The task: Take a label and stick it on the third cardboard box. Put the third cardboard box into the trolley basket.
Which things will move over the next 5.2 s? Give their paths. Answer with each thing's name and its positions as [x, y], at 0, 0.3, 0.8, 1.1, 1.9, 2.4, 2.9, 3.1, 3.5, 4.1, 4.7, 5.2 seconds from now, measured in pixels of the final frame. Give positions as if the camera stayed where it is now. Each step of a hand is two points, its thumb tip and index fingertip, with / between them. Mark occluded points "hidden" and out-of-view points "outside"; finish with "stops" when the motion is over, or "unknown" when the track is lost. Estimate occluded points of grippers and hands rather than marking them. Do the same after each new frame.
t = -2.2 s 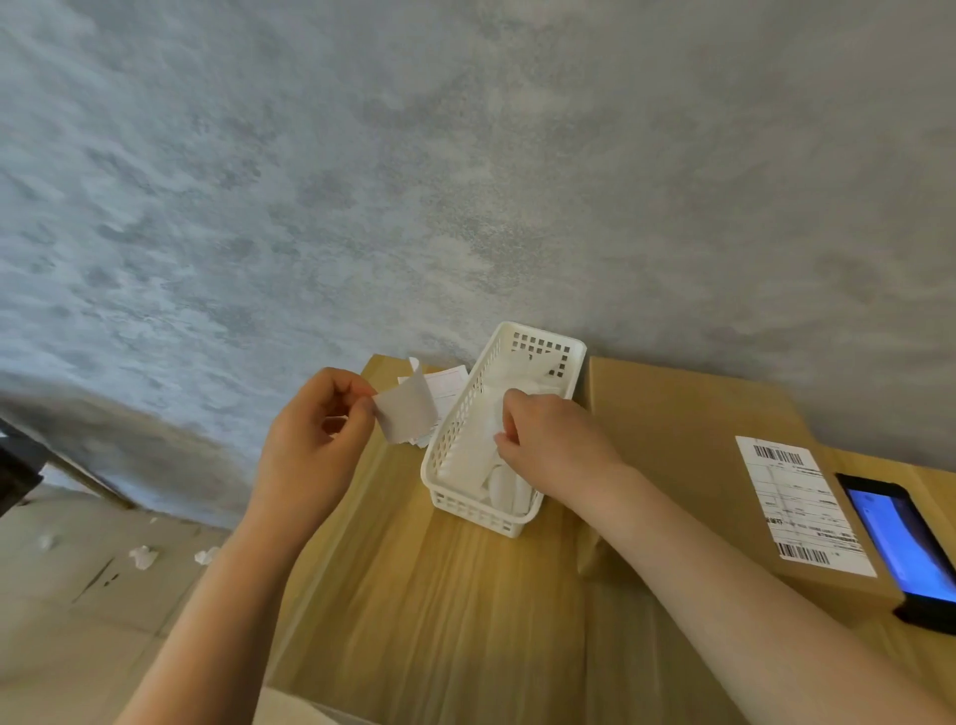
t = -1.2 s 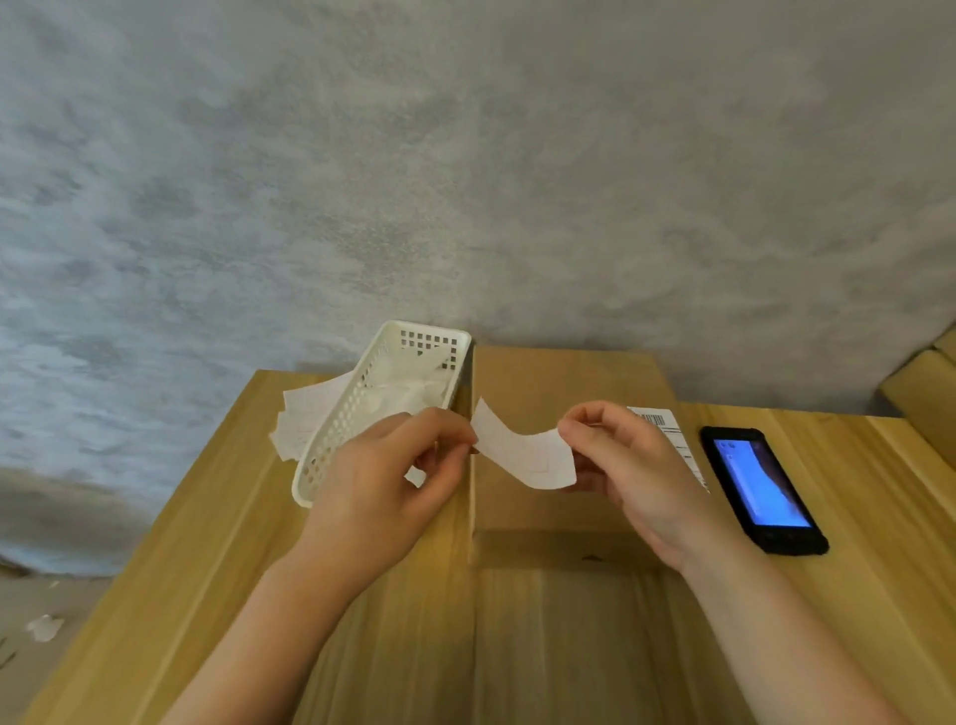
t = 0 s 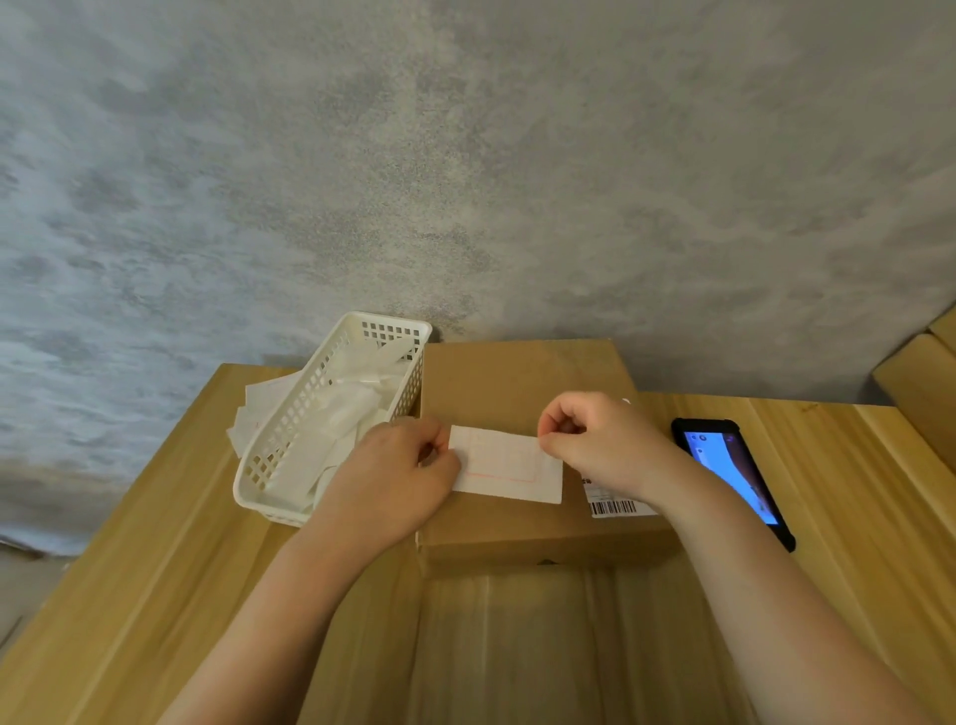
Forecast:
brown cardboard box with shipping label: [530, 433] [530, 433] [530, 433] [530, 433] [563, 433] [311, 450] outside outside outside outside outside outside
white sticker label: [505, 465] [510, 489] [510, 491] [515, 490] [538, 489] [240, 582] outside outside outside outside outside hidden
left hand: [449, 448]/[434, 469] [467, 477]/[445, 497] [463, 481]/[459, 457] [476, 491]/[487, 467] [558, 503]/[486, 418] [245, 639]/[159, 467] outside outside outside outside outside outside
right hand: [543, 433]/[537, 440] [544, 451]/[535, 458] [548, 465]/[540, 448] [571, 491]/[557, 459] [642, 500]/[647, 410] [393, 580]/[456, 401] outside outside outside outside outside outside

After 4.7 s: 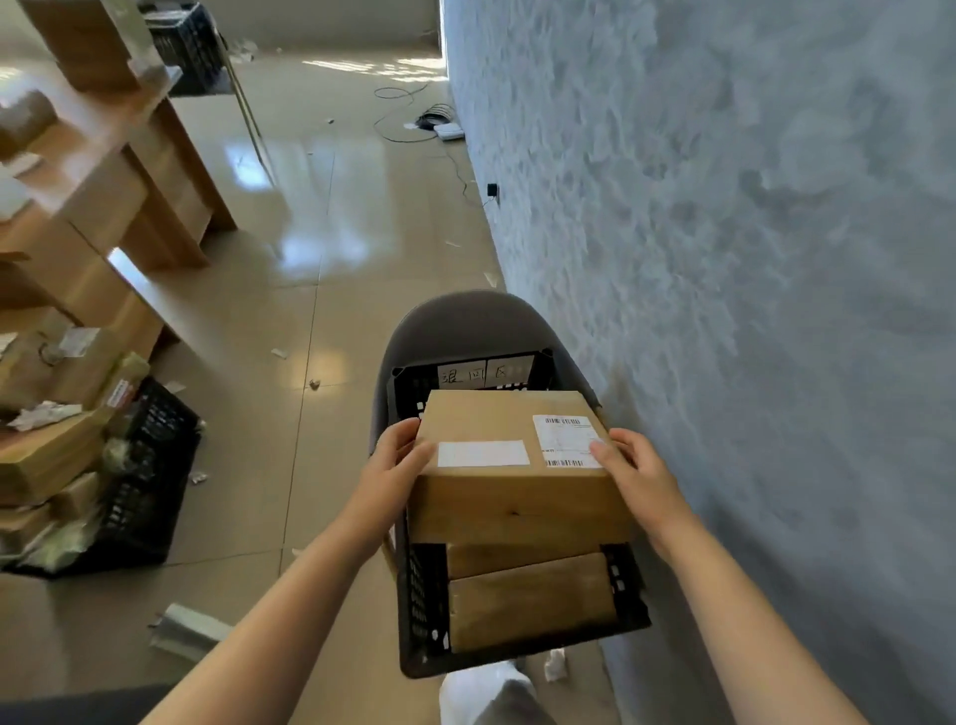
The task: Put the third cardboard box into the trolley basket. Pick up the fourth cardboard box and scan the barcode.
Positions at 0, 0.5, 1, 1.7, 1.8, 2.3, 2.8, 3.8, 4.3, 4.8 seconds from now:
brown cardboard box with shipping label: [515, 460] [505, 451] [499, 482] [510, 475] [512, 472] [491, 468] [491, 468] hidden hidden hidden
left hand: [435, 441]/[424, 422] [455, 433]/[429, 437] [454, 468]/[430, 462] [467, 476]/[457, 453] [468, 481]/[461, 456] [488, 542]/[507, 500] outside unknown
right hand: [594, 437]/[605, 427] [551, 407]/[559, 420] [549, 456]/[544, 438] [559, 474]/[554, 440] [566, 481]/[565, 446] [634, 607]/[669, 569] outside unknown

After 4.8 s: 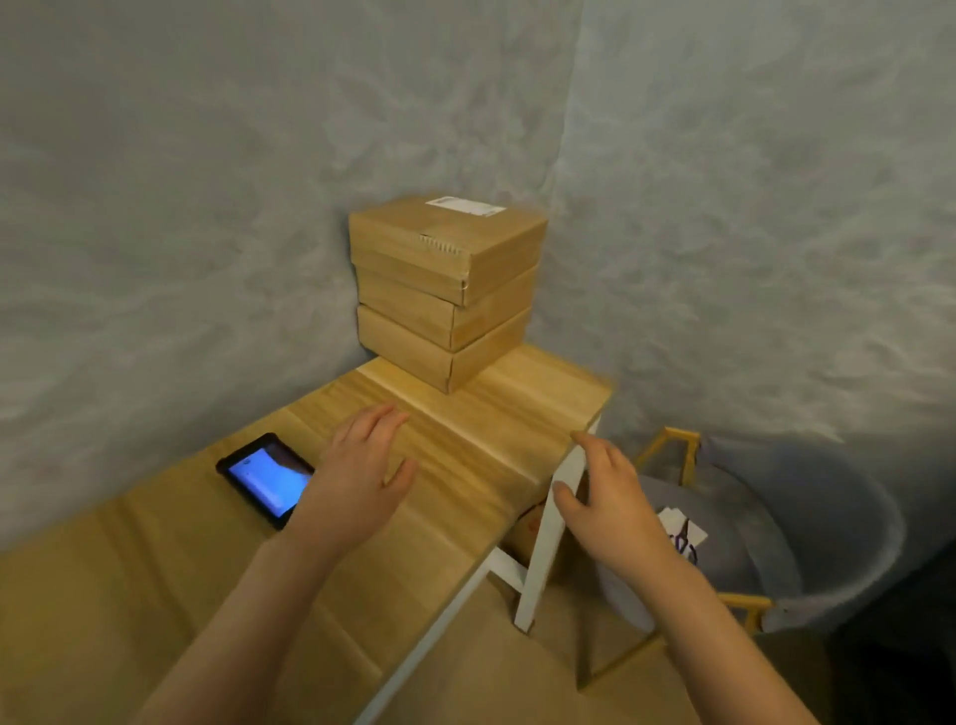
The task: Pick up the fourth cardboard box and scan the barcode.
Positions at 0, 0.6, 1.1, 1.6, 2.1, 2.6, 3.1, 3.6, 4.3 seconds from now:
brown cardboard box with torn edge: [448, 239] [448, 239] [459, 238] [341, 269] [102, 511] [45, 604] stops
black handheld barcode scanner: [273, 478] [273, 478] [273, 478] [273, 478] [273, 478] [273, 478] [277, 479] [277, 470] [186, 483]
left hand: [414, 459]/[405, 420] [472, 265]/[433, 230] [486, 255]/[443, 233] [325, 329]/[305, 326] outside outside [9, 609]/outside [6, 618]/outside [6, 621]/outside
right hand: [555, 477]/[573, 425] [525, 257]/[541, 234] [530, 219]/[537, 204] [456, 244]/[455, 224] [276, 470]/[258, 440] [226, 563]/[199, 546] [247, 511]/[295, 465] [262, 511]/[292, 446] [176, 527]/[203, 480]

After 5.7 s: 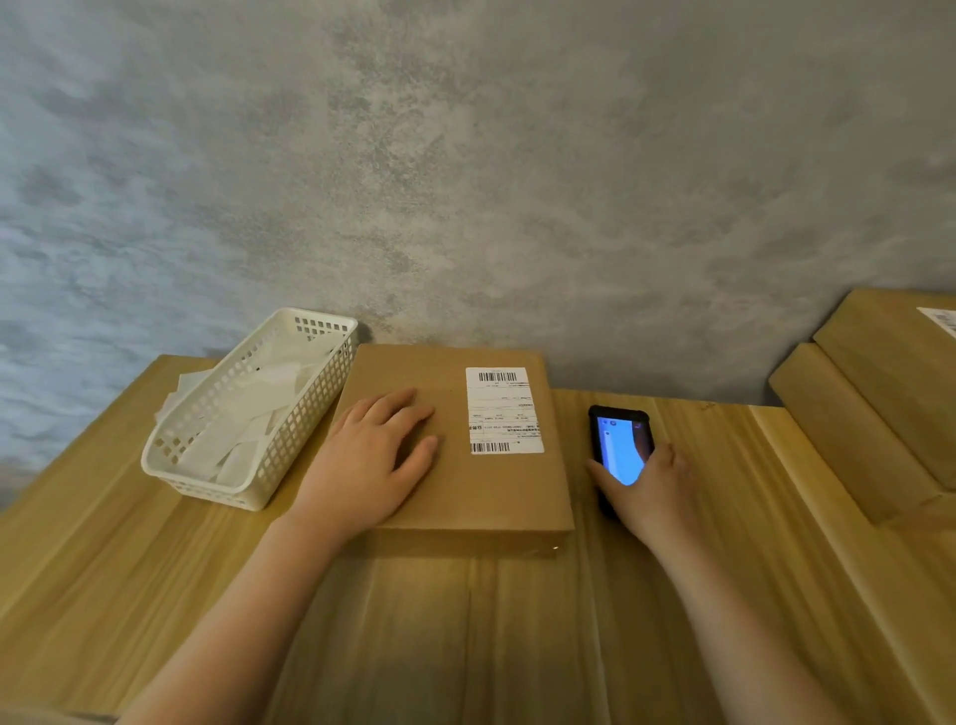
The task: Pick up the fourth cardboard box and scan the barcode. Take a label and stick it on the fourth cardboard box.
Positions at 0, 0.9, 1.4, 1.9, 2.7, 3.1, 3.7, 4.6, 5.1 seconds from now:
white sticker label: hidden hidden [214, 382] [214, 382] [195, 367] [167, 333] [176, 369] [385, 406] [442, 416]
left hand: [435, 439]/[431, 407] [182, 382]/[195, 364] [192, 407]/[183, 385] [197, 387]/[195, 363] [172, 375]/[179, 367] [146, 343]/[146, 367] [158, 383]/[156, 402] [344, 407]/[344, 376] [400, 417]/[394, 406]
right hand: [589, 462]/[653, 451] [316, 399]/[347, 346] [291, 415]/[323, 371] [298, 414]/[325, 377] [300, 412]/[324, 383] [298, 413]/[323, 382] [296, 416]/[320, 390] [410, 401]/[400, 394] [466, 409]/[454, 402]

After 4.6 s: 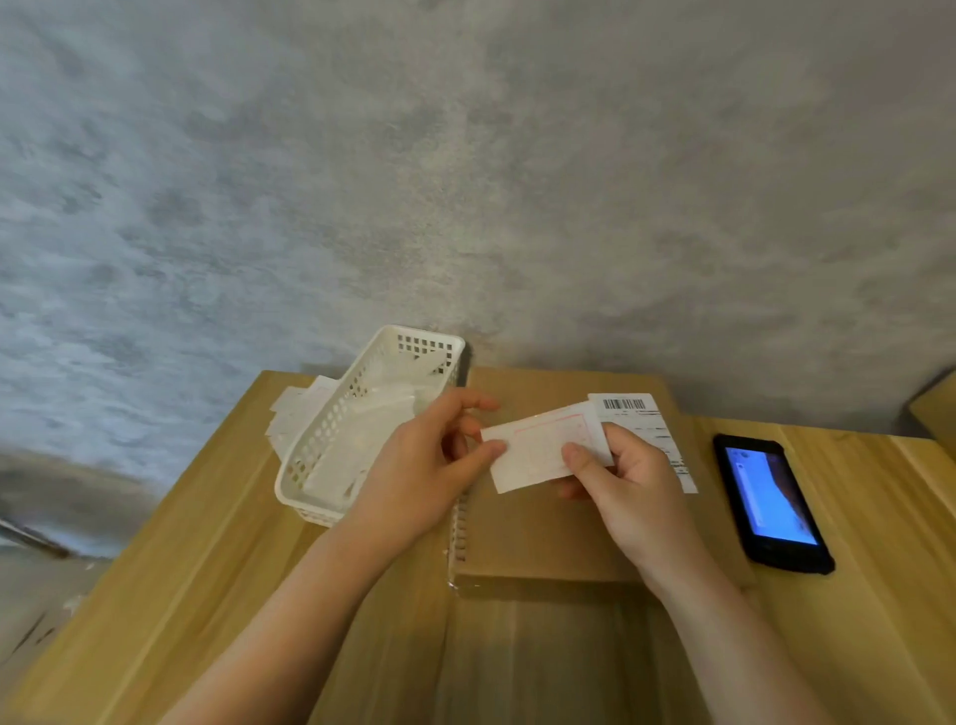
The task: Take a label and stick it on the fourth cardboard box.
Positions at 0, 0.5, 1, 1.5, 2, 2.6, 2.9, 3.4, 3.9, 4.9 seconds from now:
white sticker label: [545, 445] [605, 457] [627, 461] [627, 462] [608, 436] [562, 416] [530, 402] [513, 405] [541, 434] [501, 428]
left hand: [500, 445]/[502, 412] [555, 456]/[551, 445] [552, 441]/[567, 462] [559, 442]/[571, 465] [559, 431]/[572, 441] [579, 447]/[587, 441] [568, 445]/[570, 446] [553, 446]/[546, 451] [416, 421]/[420, 428] [391, 399]/[399, 397]
right hand: [568, 440]/[557, 431] [629, 450]/[614, 442] [647, 448]/[639, 438] [644, 451]/[639, 442] [619, 447]/[661, 397] [589, 450]/[571, 463] [572, 461]/[561, 461] [554, 457]/[543, 462] [581, 437]/[575, 449] [560, 431]/[543, 419]

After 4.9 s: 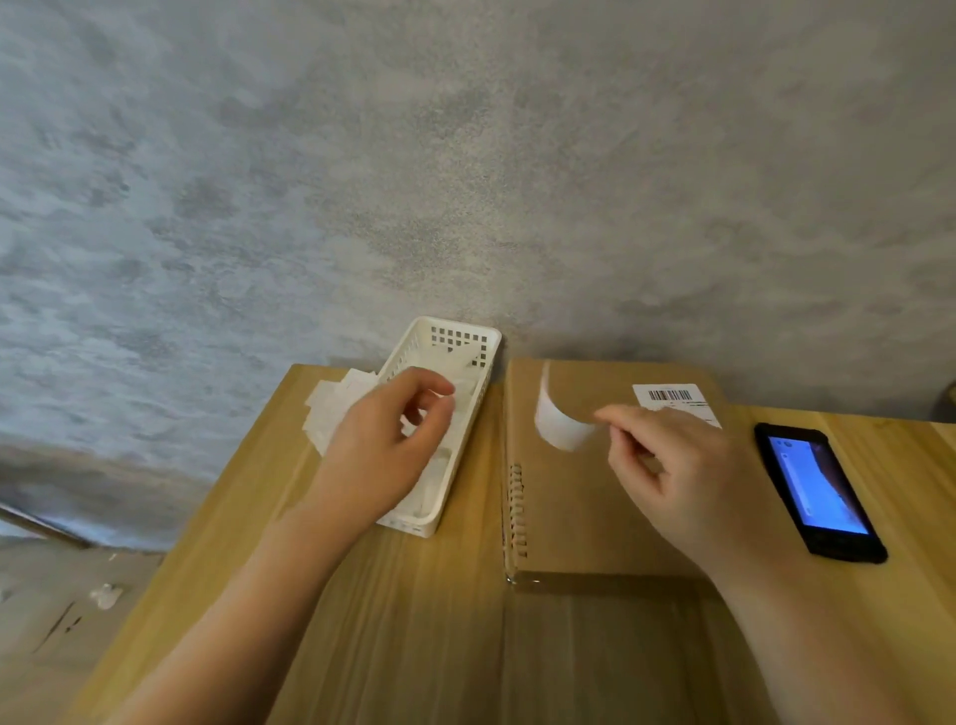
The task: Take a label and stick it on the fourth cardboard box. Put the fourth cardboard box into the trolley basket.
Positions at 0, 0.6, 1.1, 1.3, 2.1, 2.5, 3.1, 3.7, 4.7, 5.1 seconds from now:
brown cardboard box with torn edge: [620, 465] [620, 465] [620, 465] [620, 465] [620, 465] [620, 465] [620, 465] [620, 465] [631, 467] [619, 440]
white sticker label: [560, 425] [579, 486] [616, 501] [625, 485] [592, 423] [602, 403] [591, 402] [593, 406] [605, 410] [571, 374]
left hand: [447, 396]/[454, 393] [550, 433]/[523, 477] [568, 452]/[573, 460] [589, 456]/[589, 443] [547, 421]/[563, 405] [553, 382]/[560, 394] [550, 393]/[539, 386] [545, 397]/[553, 369] [595, 479]/[549, 406] [554, 483]/[502, 377]
right hand: [624, 428]/[604, 415] [651, 442]/[627, 428] [666, 445]/[646, 429] [669, 438]/[648, 422] [627, 425]/[645, 400] [630, 355]/[647, 351] [617, 380]/[621, 366] [626, 395]/[632, 381] [719, 477]/[716, 411] [708, 472]/[731, 375]

